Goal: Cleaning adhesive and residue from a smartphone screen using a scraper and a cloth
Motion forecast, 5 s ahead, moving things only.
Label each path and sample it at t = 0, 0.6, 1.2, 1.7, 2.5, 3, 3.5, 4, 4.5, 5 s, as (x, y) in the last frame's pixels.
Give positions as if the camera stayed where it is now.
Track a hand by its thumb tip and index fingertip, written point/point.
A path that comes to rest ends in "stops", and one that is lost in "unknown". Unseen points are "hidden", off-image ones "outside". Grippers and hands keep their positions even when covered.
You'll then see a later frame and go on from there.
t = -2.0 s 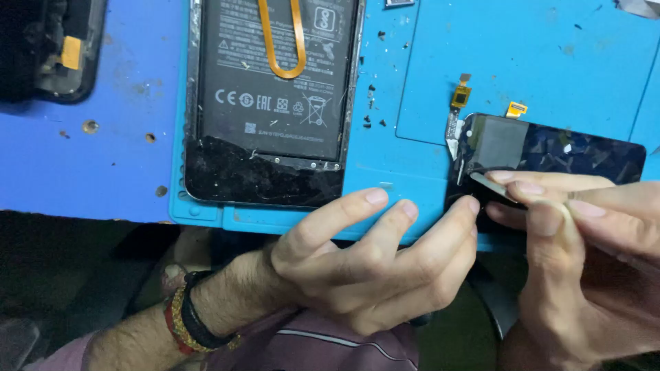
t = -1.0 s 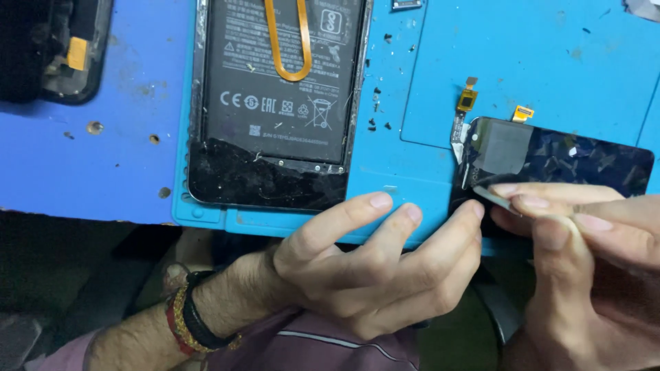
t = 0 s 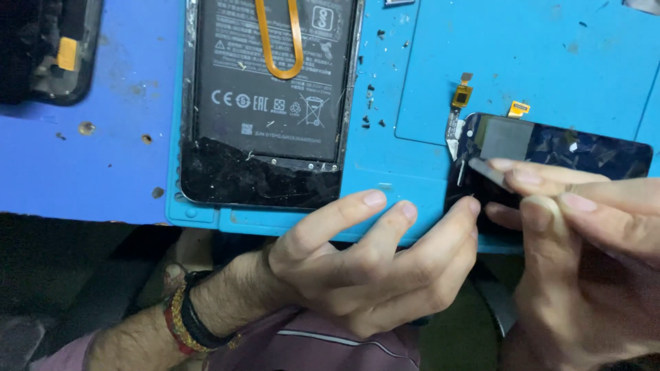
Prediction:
metal scraper blade tool: (503, 182) (502, 201) (504, 183) (503, 186) (506, 204) (507, 190) (505, 187) (505, 188) (504, 203) (506, 190)
right hand: (546, 197)/(551, 200) (545, 200)/(523, 212) (547, 196)/(550, 200) (541, 194)/(529, 196) (546, 194)/(530, 201) (555, 197)/(545, 207) (553, 195)/(546, 203) (549, 193)/(534, 196) (551, 201)/(560, 218) (552, 200)/(564, 206)

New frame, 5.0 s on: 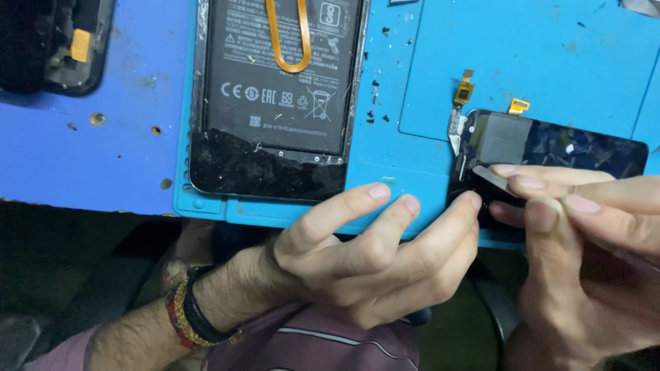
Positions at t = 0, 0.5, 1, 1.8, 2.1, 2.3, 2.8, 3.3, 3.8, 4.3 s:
metal scraper blade tool: (506, 185) (505, 198) (503, 185) (501, 198) (501, 180) (504, 178) (502, 177) (503, 198) (504, 193) (505, 188)
right hand: (551, 195)/(563, 201) (552, 202)/(575, 215) (547, 196)/(559, 205) (552, 197)/(553, 220) (546, 189)/(543, 202) (554, 186)/(560, 198) (544, 189)/(574, 198) (554, 203)/(573, 212) (552, 188)/(548, 217) (556, 191)/(550, 207)

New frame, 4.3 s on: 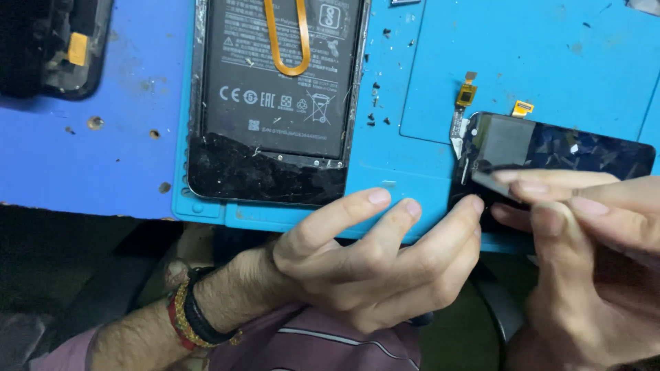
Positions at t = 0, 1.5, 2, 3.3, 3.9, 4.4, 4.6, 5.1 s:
metal scraper blade tool: (507, 191) (509, 180) (508, 176) (511, 183) (508, 177) (509, 178) (511, 175) (507, 186)
right hand: (559, 194)/(553, 210) (555, 193)/(582, 197) (551, 184)/(568, 202) (556, 183)/(560, 206) (546, 184)/(576, 202) (552, 183)/(577, 208) (550, 185)/(583, 203) (547, 191)/(563, 216)

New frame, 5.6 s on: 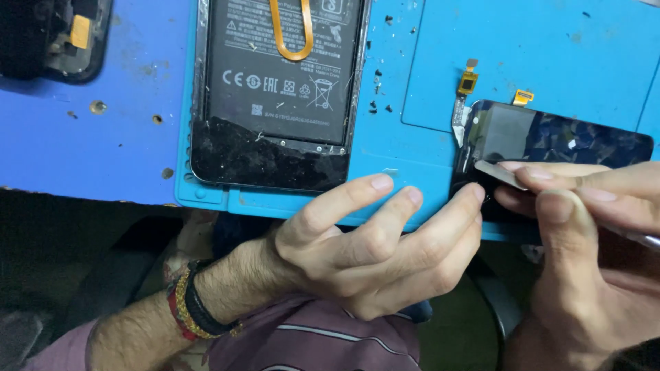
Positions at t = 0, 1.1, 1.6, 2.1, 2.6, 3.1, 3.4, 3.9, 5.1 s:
metal scraper blade tool: (511, 179) (511, 175) (513, 175) (506, 179) (503, 184) (497, 200) (502, 209) (503, 201) (506, 184)
right hand: (558, 183)/(584, 198) (553, 176)/(548, 196) (556, 182)/(576, 208) (539, 186)/(533, 208) (537, 190)/(543, 210) (539, 194)/(567, 214) (550, 193)/(573, 213) (560, 191)/(559, 204) (550, 186)/(565, 203)

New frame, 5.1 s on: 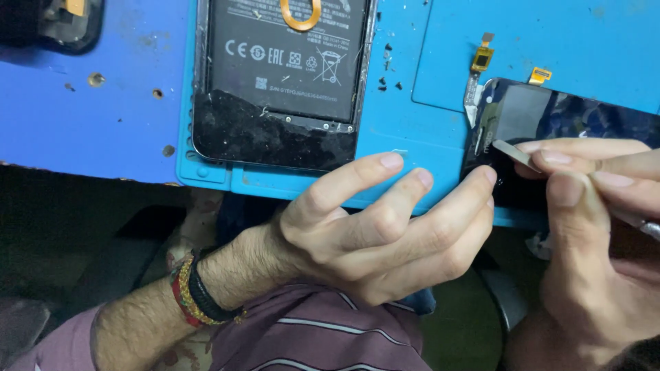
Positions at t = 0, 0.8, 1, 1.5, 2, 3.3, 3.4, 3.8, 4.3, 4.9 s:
metal scraper blade tool: (528, 160) (519, 148) (527, 162) outside outside outside stops
grey cloth rag: hidden hidden hidden hidden outside hidden hidden outside (484, 352) (622, 353)
left hand: (474, 221)/(483, 208) (478, 220)/(481, 210) (477, 221)/(483, 210) (486, 213)/(484, 215) (519, 227)/(515, 215) (486, 239)/(492, 231) (485, 290)/(497, 269) outside outside (472, 327)/(454, 340)
right hand: (568, 169)/(584, 188) (556, 169)/(592, 183) (565, 170)/(600, 190) outside/(650, 200) outside unknown

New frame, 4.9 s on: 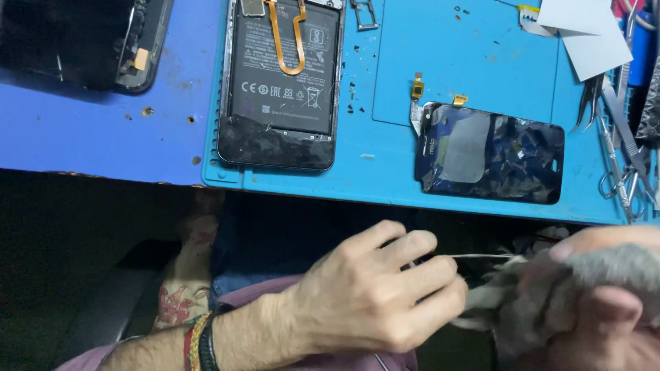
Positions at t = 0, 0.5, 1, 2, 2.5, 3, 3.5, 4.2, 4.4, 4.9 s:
grey cloth rag: (562, 291) (478, 139) (461, 198) (464, 187) (458, 174) (461, 121) (453, 142) (456, 137) (457, 144) (459, 126)
left hand: (448, 275)/(438, 293) (435, 249)/(468, 212) (436, 247)/(467, 215) (438, 249)/(467, 218) (438, 250)/(467, 219) (440, 248)/(473, 217) (441, 249)/(473, 219) (441, 246)/(473, 218) (440, 248)/(472, 217) (446, 246)/(475, 216)
right hand: (585, 266)/(549, 278) (480, 146)/(452, 128) (489, 203)/(444, 185) (493, 190)/(453, 175) (497, 181)/(448, 168) (484, 131)/(444, 133) (487, 149)/(442, 140) (490, 148)/(445, 141) (490, 153)/(446, 149) (491, 129)/(448, 133)

